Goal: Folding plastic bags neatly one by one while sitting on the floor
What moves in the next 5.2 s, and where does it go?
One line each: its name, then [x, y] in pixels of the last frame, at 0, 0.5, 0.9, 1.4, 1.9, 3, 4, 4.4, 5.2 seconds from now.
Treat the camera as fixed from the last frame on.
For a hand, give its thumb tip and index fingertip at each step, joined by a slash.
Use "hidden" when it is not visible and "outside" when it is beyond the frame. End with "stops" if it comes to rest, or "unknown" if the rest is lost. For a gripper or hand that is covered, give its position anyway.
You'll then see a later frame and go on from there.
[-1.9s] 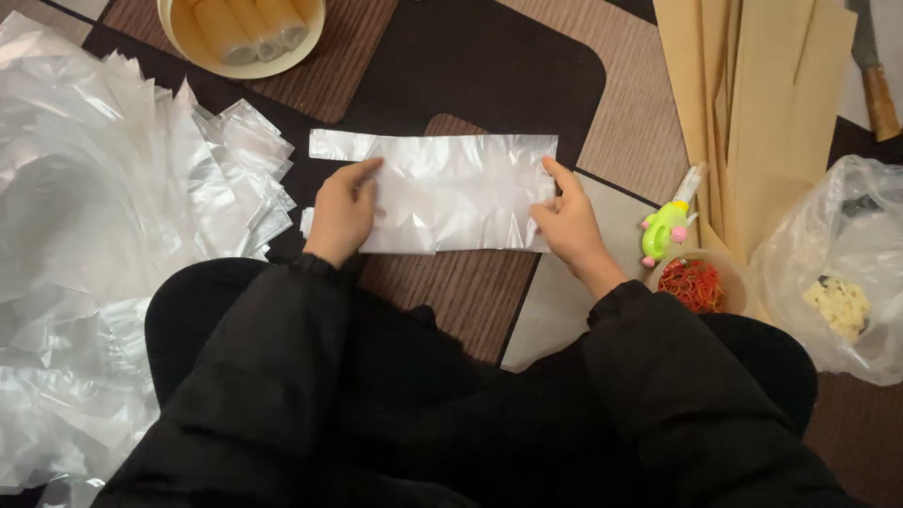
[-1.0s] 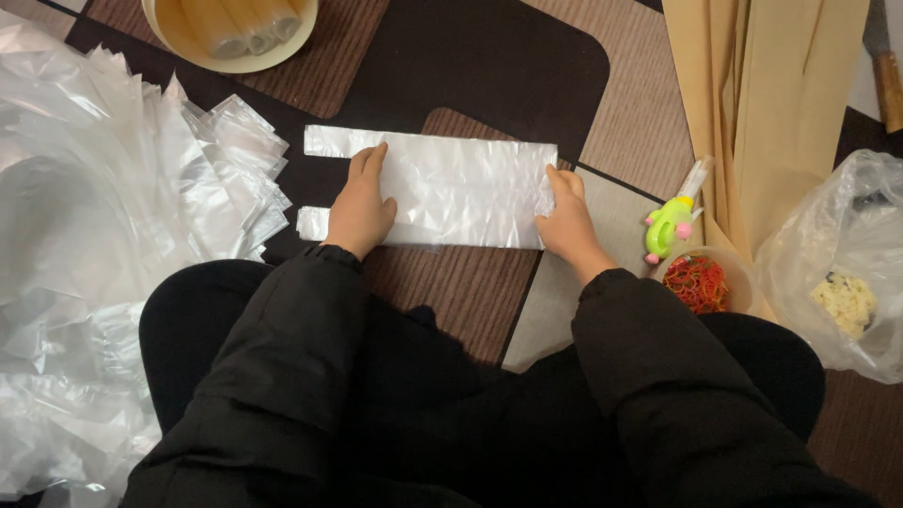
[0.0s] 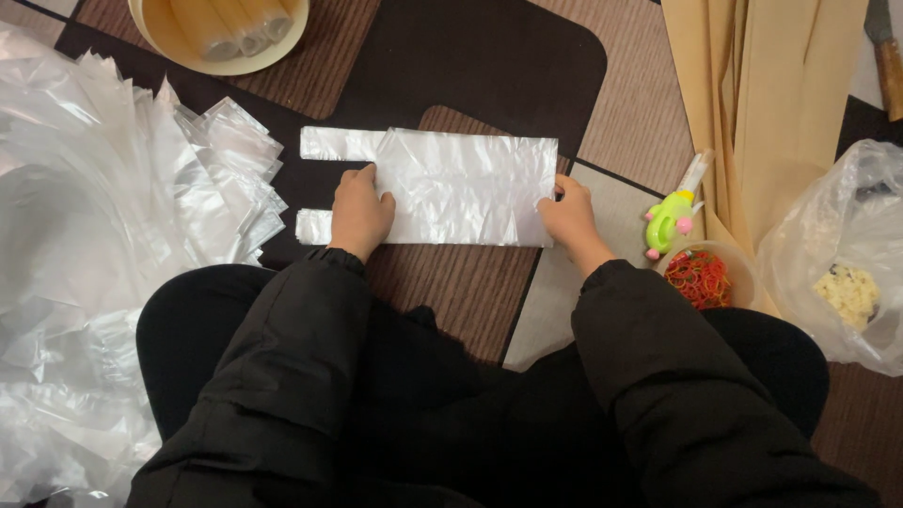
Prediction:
translucent white plastic bag: [451, 188] [452, 187] [454, 180] [462, 161] [474, 175] [474, 181] [468, 202] [466, 208] [443, 212]
left hand: [385, 197]/[369, 170] [381, 193]/[371, 157] [387, 204]/[380, 166] [498, 220]/[516, 199] [372, 208]/[369, 164] [355, 221]/[356, 208] [359, 223]/[359, 215] [354, 225]/[356, 214] [339, 231]/[316, 184]
right hand: [536, 208]/[545, 183] [552, 179]/[560, 144] [539, 181]/[534, 155] [534, 183]/[528, 157] [529, 186]/[524, 160] [530, 183]/[525, 160] [497, 233]/[559, 165] [514, 245]/[555, 178] [539, 250]/[585, 183]

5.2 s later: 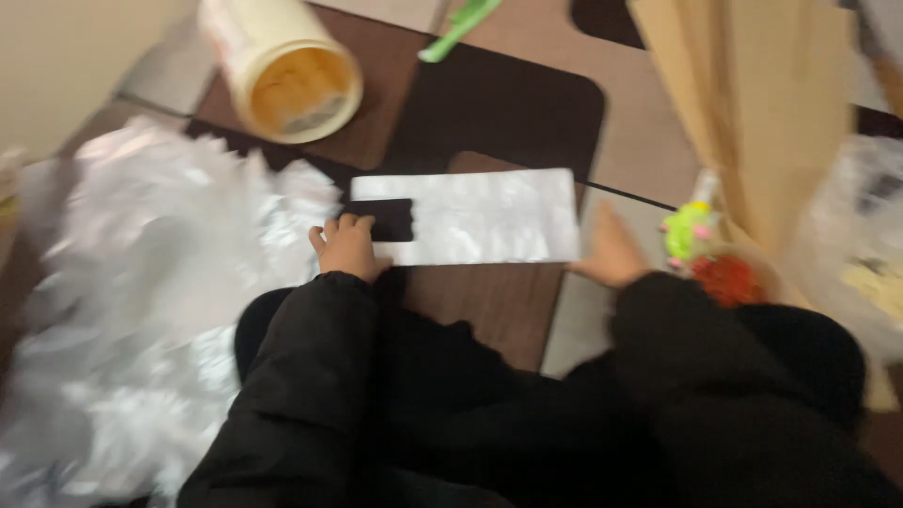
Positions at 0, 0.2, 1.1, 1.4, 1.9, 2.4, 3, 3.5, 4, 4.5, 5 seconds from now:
translucent white plastic bag: hidden hidden [311, 171] [501, 241] [500, 209] [493, 222] [483, 242] [476, 259] [454, 214] [471, 216] [477, 215]
left hand: [385, 260]/[366, 222] [253, 247]/[250, 247] [347, 221]/[344, 208] [499, 263]/[490, 223] [463, 237]/[420, 191] [442, 248]/[445, 187] [430, 229]/[423, 181] [413, 253]/[404, 256] [379, 171]/[364, 172] [437, 255]/[404, 226] [411, 254]/[406, 231]
right hand: [565, 267]/[601, 203] [639, 274]/[658, 222] [580, 276]/[580, 250] [577, 220]/[557, 233] [574, 222]/[580, 220] [629, 172]/[567, 183] [575, 223]/[568, 225] [570, 218]/[565, 221] [557, 193]/[556, 197] [559, 188]/[559, 191] [548, 192]/[568, 190]

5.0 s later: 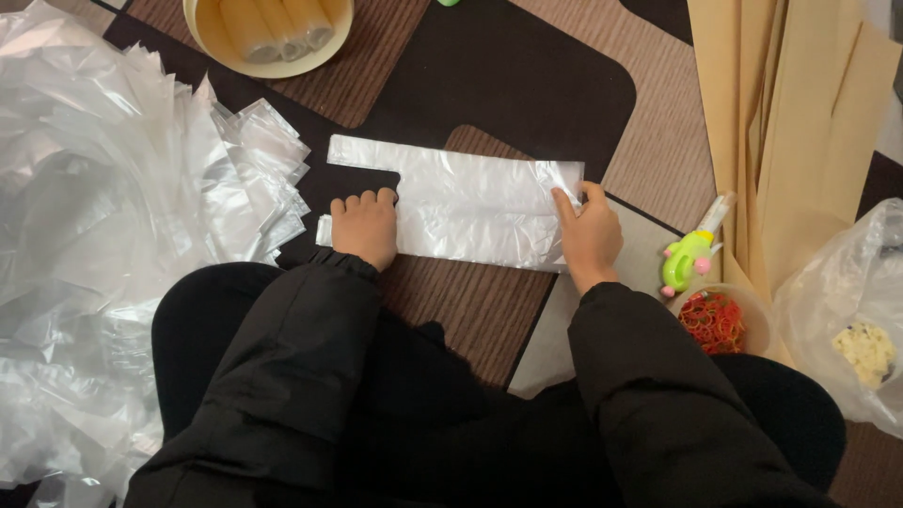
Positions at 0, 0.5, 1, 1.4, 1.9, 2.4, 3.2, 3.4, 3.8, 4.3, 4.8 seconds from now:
translucent white plastic bag: hidden hidden hidden hidden hidden hidden [120, 188] [119, 155] [458, 242] [488, 246] [504, 275]
left hand: [388, 231]/[385, 205] [383, 228]/[390, 205] [481, 227]/[481, 189] [472, 231]/[467, 191] [469, 233]/[466, 191] [420, 175]/[416, 146] [139, 222]/[139, 222] [144, 201]/[137, 190] [431, 226]/[443, 214] [446, 234]/[454, 229] [443, 236]/[448, 258]
right hand: [553, 191]/[574, 192] [548, 195]/[588, 188] [547, 198]/[586, 193] [547, 201]/[583, 196] [585, 205]/[594, 197] [677, 199]/[674, 183] [642, 237]/[631, 227] [626, 245]/[615, 232] [597, 220]/[540, 247] [559, 242]/[545, 225] [580, 237]/[577, 227]

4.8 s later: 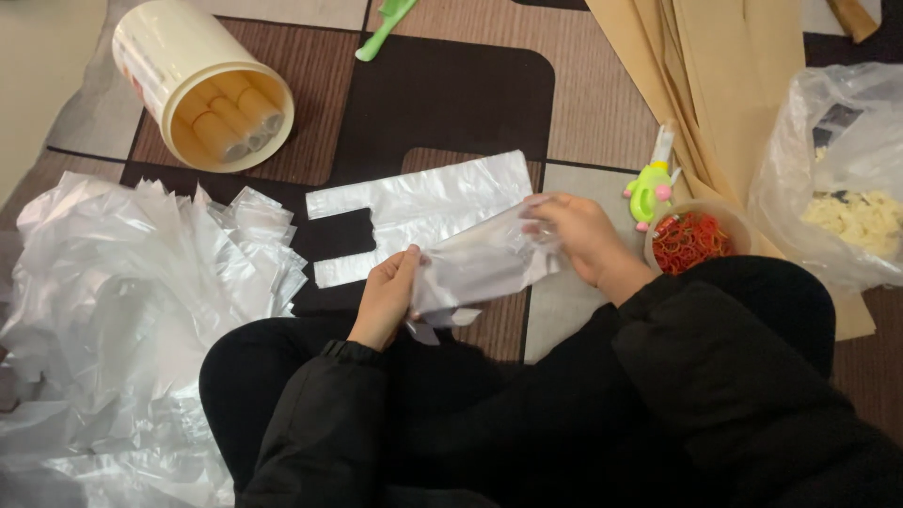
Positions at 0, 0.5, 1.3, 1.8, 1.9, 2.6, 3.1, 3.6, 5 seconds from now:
translucent white plastic bag: [477, 265] [514, 290] [441, 261] [423, 239] [421, 237] [420, 238] [427, 221] [431, 225] [439, 217]
left hand: [414, 249]/[427, 267] [454, 267]/[439, 252] [329, 262]/[338, 239] [310, 231]/[295, 213] [311, 229]/[299, 212] [319, 241]/[322, 221] [307, 228]/[310, 215] [302, 228]/[314, 219] [348, 268]/[359, 262]
right hand: [529, 209]/[526, 202] [524, 206]/[532, 200] [527, 201]/[520, 199] [497, 197]/[492, 192] [486, 220]/[490, 203] [473, 225]/[479, 224] [502, 180]/[501, 173] [515, 187]/[496, 165] [523, 217]/[510, 163]

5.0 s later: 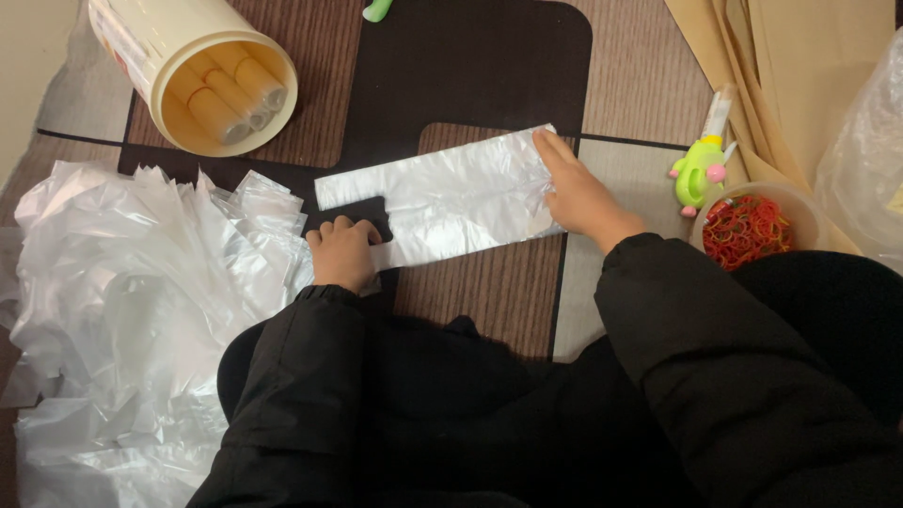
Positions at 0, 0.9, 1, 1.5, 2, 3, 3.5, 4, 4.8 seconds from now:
left hand: [362, 252]/[373, 245] [402, 277]/[379, 247] [387, 269]/[374, 254] [311, 246]/[307, 250] [399, 217]/[385, 214] [396, 213]/[374, 185] [474, 228]/[466, 191] [476, 235]/[468, 193] [416, 221]/[377, 211]
right hand: [552, 197]/[539, 136] [553, 205]/[547, 143] [553, 204]/[549, 143] [552, 204]/[544, 146] [560, 184]/[566, 159] [574, 167]/[576, 145] [531, 217]/[530, 156] [544, 217]/[559, 155] [560, 184]/[566, 170]

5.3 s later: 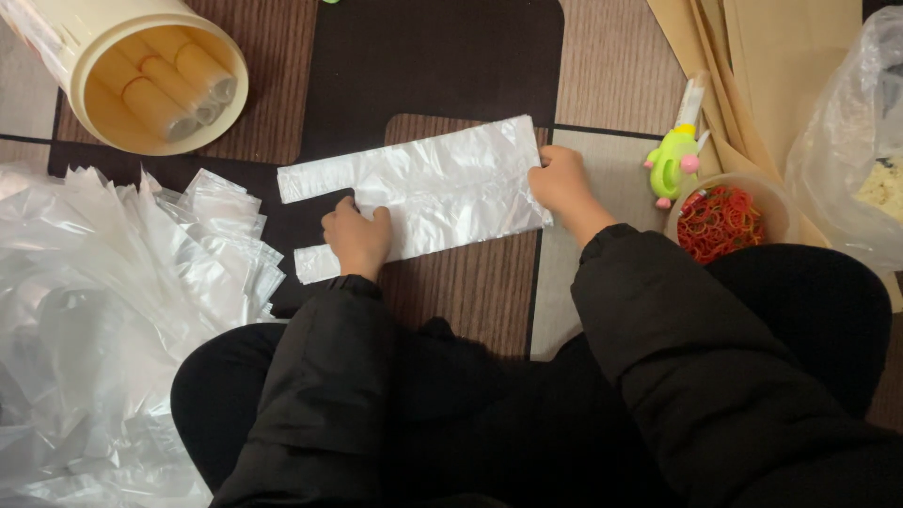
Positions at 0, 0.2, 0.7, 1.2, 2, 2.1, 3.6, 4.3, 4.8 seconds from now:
translucent white plastic bag: hidden hidden hidden hidden [127, 299] [125, 302] [462, 250] [493, 249] [515, 246]
left hand: [377, 214]/[348, 204] [375, 214]/[349, 203] [369, 216]/[344, 203] [318, 219]/[291, 200] [181, 319]/[181, 316] [178, 321]/[182, 321] [395, 267]/[409, 251] [426, 298]/[410, 226] [414, 257]/[425, 256]
right hand: [541, 181]/[531, 171] [538, 180]/[539, 161] [547, 178]/[537, 178] [550, 165]/[560, 143] unknown

